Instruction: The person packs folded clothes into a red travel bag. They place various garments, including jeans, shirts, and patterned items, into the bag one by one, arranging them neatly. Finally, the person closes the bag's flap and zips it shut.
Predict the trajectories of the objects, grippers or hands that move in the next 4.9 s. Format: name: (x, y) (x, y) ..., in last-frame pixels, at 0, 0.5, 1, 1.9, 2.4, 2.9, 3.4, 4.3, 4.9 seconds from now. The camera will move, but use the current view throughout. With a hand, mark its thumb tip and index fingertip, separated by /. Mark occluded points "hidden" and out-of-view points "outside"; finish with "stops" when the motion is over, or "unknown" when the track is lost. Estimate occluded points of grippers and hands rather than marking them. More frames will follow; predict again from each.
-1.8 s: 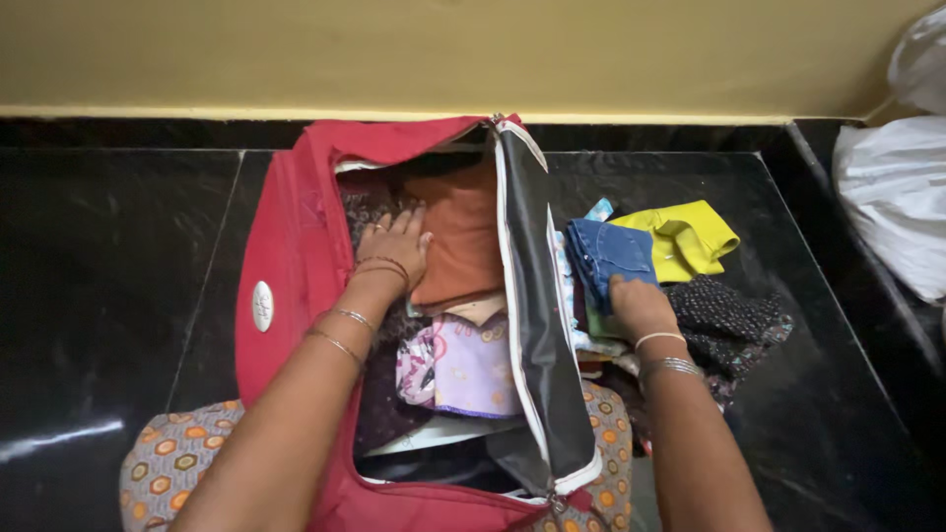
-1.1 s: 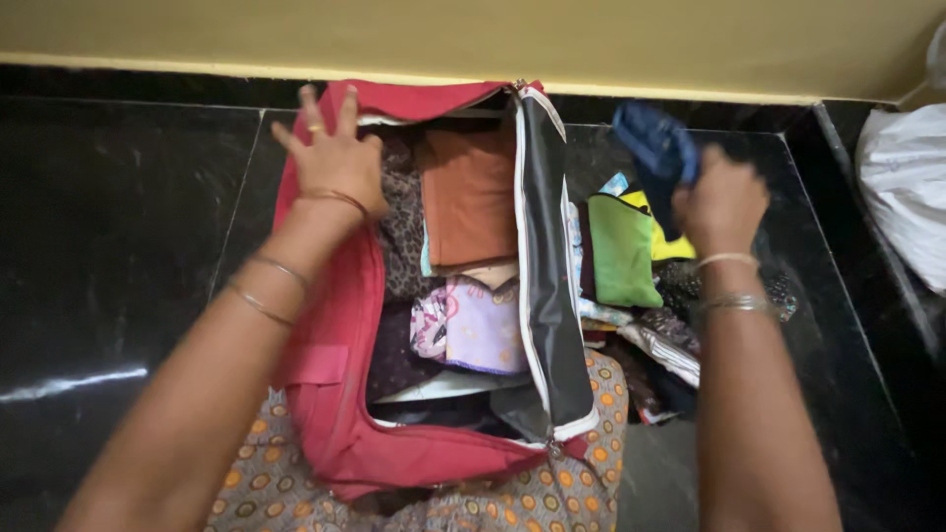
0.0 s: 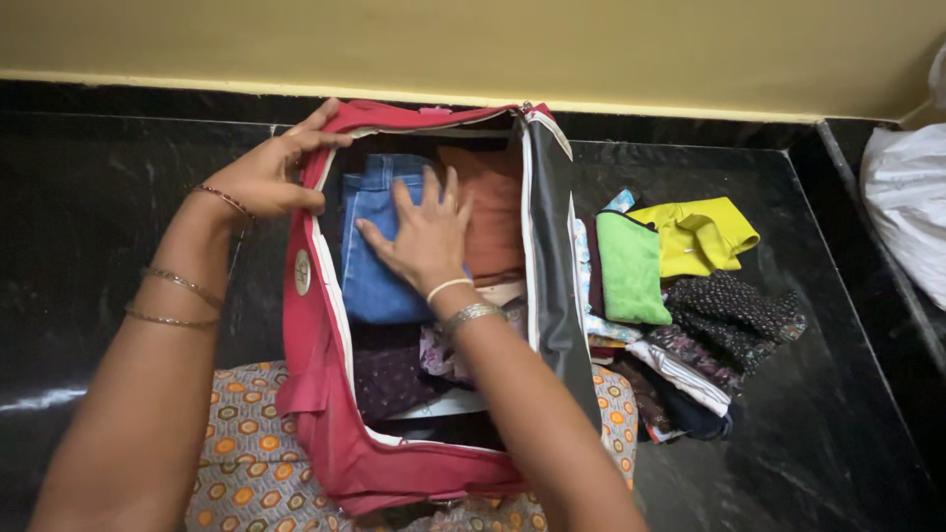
folded blue jeans: (390, 241) (375, 228) (384, 234) (404, 237) stops
green and maroon folded clothes: (630, 267) (630, 267) (630, 267) (645, 264) (655, 206) (528, 145) (406, 313) (431, 400) (449, 394)
left hand: (316, 206)/(354, 147) (317, 206)/(356, 146) (325, 210)/(356, 147) (439, 300)/(443, 216) (437, 308)/(443, 215) (362, 263)/(396, 198) (317, 256)/(341, 183) (426, 302)/(406, 245) (415, 219)/(372, 156)
right hand: (363, 222)/(401, 181) (381, 186)/(394, 177) (343, 224)/(366, 185) (591, 289)/(636, 256) (654, 226)/(671, 226) (516, 167)/(520, 138) (430, 365)/(395, 330) (417, 392)/(383, 341) (558, 208)/(550, 196)

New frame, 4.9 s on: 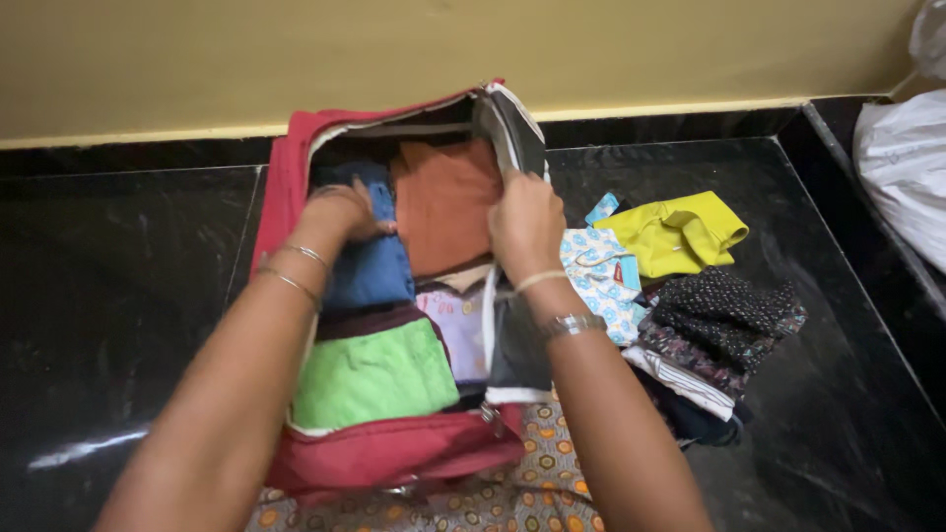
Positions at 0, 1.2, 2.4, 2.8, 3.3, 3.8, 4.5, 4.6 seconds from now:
red travel bag: (411, 296) (407, 285) (397, 275) (423, 292) (407, 300) stops
left hand: (394, 229)/(351, 174) (273, 140)/(290, 114) (280, 253)/(326, 287) (273, 245)/(318, 271) (452, 190)/(421, 171) (464, 236)/(424, 220) (451, 241)/(437, 226) (451, 245)/(433, 224)
right hand: (512, 197)/(506, 187) (384, 397)/(356, 394) (368, 411)/(371, 400) (331, 466)/(369, 444) (522, 332)/(507, 279) (558, 309)/(582, 287) (584, 316)/(598, 291) (593, 317)/(606, 292)

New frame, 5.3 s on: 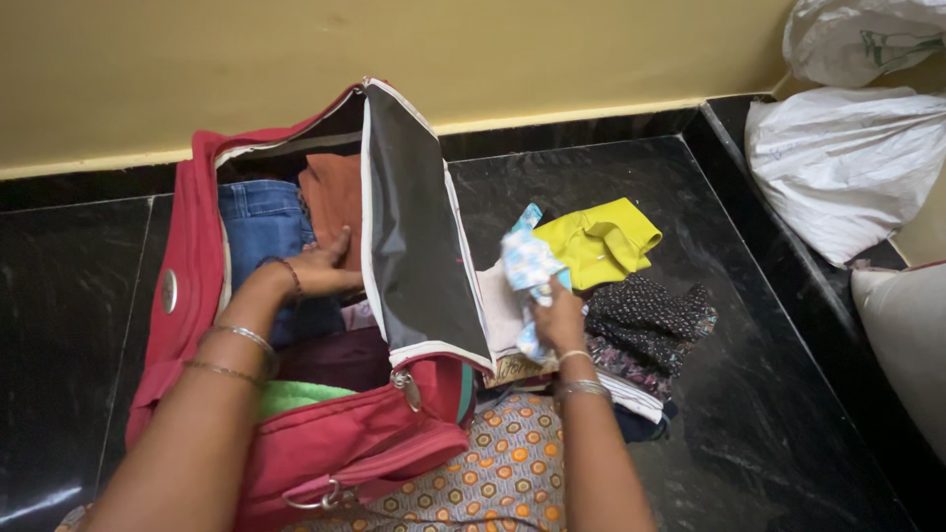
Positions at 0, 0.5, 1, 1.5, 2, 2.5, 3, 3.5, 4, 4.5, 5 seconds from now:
red travel bag: (310, 310) (310, 310) (339, 310) (348, 311) (324, 314) (329, 316) (313, 316) (313, 316) (313, 316) (321, 317) (313, 318)
white and blue floral garment: (532, 273) (420, 115) (263, 329) (305, 367) (213, 374) stops
pale pink garment: (498, 307) (498, 307) (498, 307) (498, 307) (498, 307) (498, 307) (519, 295) (536, 268) (219, 220) (319, 355) (359, 358)
left hand: (370, 283)/(342, 226) (258, 291)/(270, 238) (237, 251)/(232, 221) (308, 345)/(295, 298) (303, 369)/(313, 275) (294, 398)/(302, 271) (406, 324)/(410, 240) (372, 320)/(375, 273) (96, 173)/(248, 184) (345, 318)/(340, 278) (404, 397)/(438, 338)
right hand: (524, 296)/(546, 275) (479, 166)/(464, 89) (294, 380)/(281, 374) (335, 434)/(340, 438) (356, 325)/(357, 299) (479, 260)/(500, 257) (509, 317)/(511, 297) (547, 289)/(564, 281) (311, 296)/(285, 260) (397, 359)/(412, 360) (394, 330)/(386, 274)

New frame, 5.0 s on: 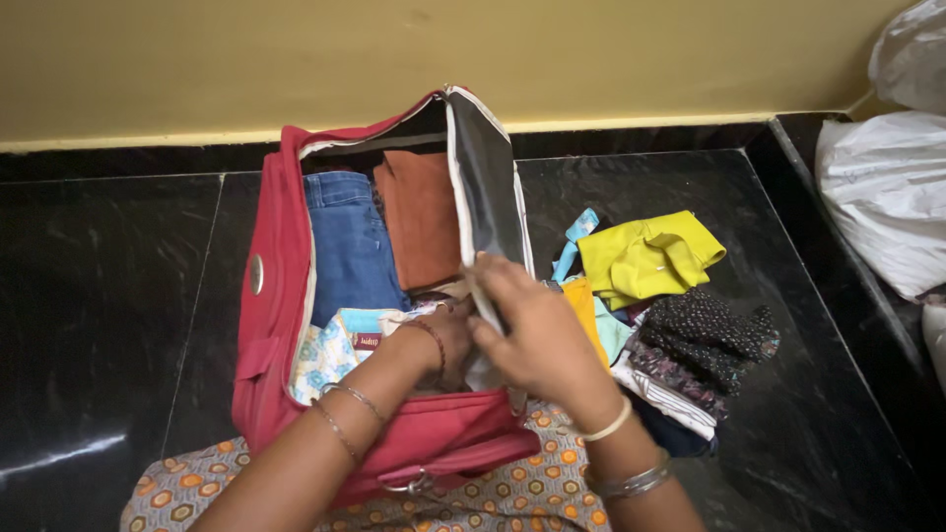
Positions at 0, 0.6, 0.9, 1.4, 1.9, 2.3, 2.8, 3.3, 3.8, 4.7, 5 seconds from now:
pale pink garment: (443, 347) (409, 338) stops
golden yellow printed shirt: (581, 313) (573, 323) (568, 302) (658, 163) (435, 102) (399, 206) (406, 180) (422, 199) (419, 203) (408, 224) (408, 224)
black dotted garment: (708, 330) (708, 330) (708, 330) (708, 330) (708, 330) (708, 330) (708, 330) (708, 330) (708, 330) (712, 324) (725, 284)
left hand: (460, 387)/(495, 332) (454, 231)/(447, 210) (547, 282)/(523, 185) (498, 204)/(507, 186) (321, 185)/(373, 197) (347, 205)/(361, 204) (380, 187)/(377, 157) (403, 233)/(403, 186) (424, 248)/(426, 210) (425, 261)/(423, 223) (413, 232)/(405, 205)
right hand: (479, 323)/(475, 269) (547, 344)/(559, 331) (580, 330)/(583, 319) (681, 192)/(678, 165) (436, 110)/(435, 114) (372, 229)/(399, 222) (394, 194)/(406, 168) (417, 245)/(434, 203) (404, 231)/(416, 211) (705, 338)/(698, 300) (746, 303)/(758, 261)

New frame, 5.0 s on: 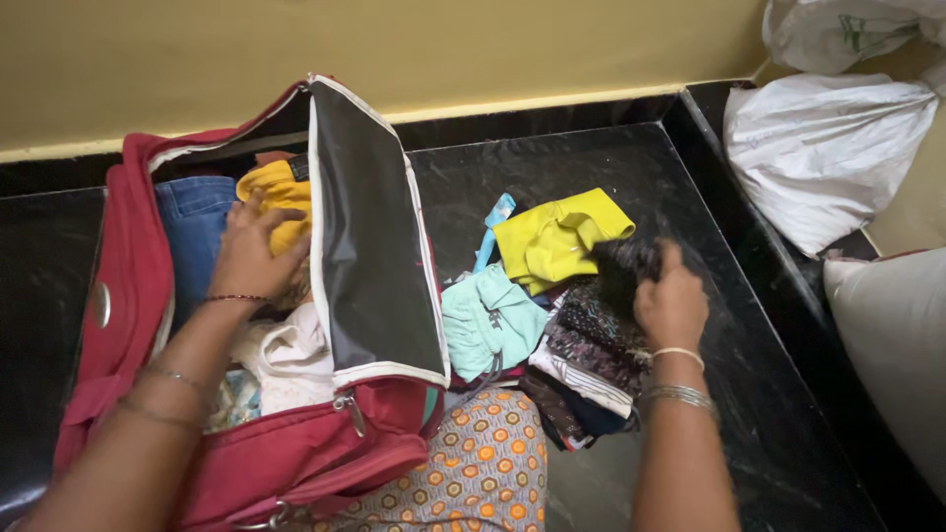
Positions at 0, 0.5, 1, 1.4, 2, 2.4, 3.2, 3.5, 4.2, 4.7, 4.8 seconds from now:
red travel bag: (259, 313) (274, 335) (260, 331) (262, 330) (263, 327) (292, 328) (282, 318) (282, 318) (291, 329) (282, 330) (279, 329)
black dotted garment: (627, 269) (259, 102) (273, 188) (102, 90) (202, 206) (186, 204) stops
teal and brown patterned garment: (599, 322) (599, 322) (599, 322) (599, 322) (599, 322) (599, 322) (625, 310) (647, 275) (209, 256) (142, 189) (202, 296)
left hand: (309, 242)/(300, 213) (199, 282)/(171, 221) (120, 253)/(143, 192) (119, 279)/(126, 205) (119, 285)/(121, 210) (165, 276)/(161, 202) (248, 301)/(254, 218) (249, 298)/(255, 221) (166, 300)/(156, 211) (139, 303)/(130, 218) (121, 309)/(133, 225)
right hand: (652, 285)/(661, 243) (360, 123)/(350, 111) (307, 168)/(328, 158) (155, 186)/(147, 109) (169, 269)/(167, 230) (237, 118)/(224, 95) (606, 327)/(619, 308) (663, 287)/(682, 288) (201, 283)/(212, 272) (162, 246)/(172, 196) (170, 333)/(173, 299)

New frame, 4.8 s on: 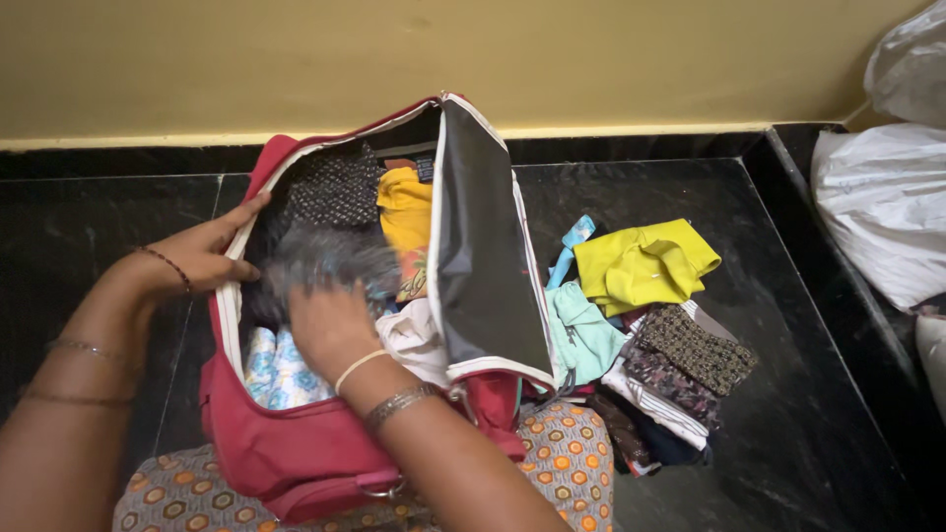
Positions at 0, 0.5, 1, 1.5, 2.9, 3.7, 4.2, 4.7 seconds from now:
red travel bag: (372, 310) (389, 310) (405, 308) (385, 307) stops
teal and brown patterned garment: (333, 270) (341, 310) (351, 294) (359, 288) (357, 305) stops
brown and purple patterned clothes: (687, 359) (687, 359) (687, 359) (687, 359) (693, 346) (690, 340) (740, 285) (467, 93)
left hand: (250, 275)/(263, 202) (422, 254)/(414, 194) (558, 260)/(548, 229) (437, 189)/(455, 190) (428, 314)/(405, 226) (423, 311)/(403, 224) (421, 311)/(403, 224) (413, 307)/(385, 234)
right hand: (302, 300)/(304, 271) (300, 341)/(290, 300) (315, 377)/(308, 318) (350, 335)/(344, 310) (684, 385)/(688, 346) (680, 374)/(689, 337) (760, 300)/(749, 283) (452, 77)/(461, 75)

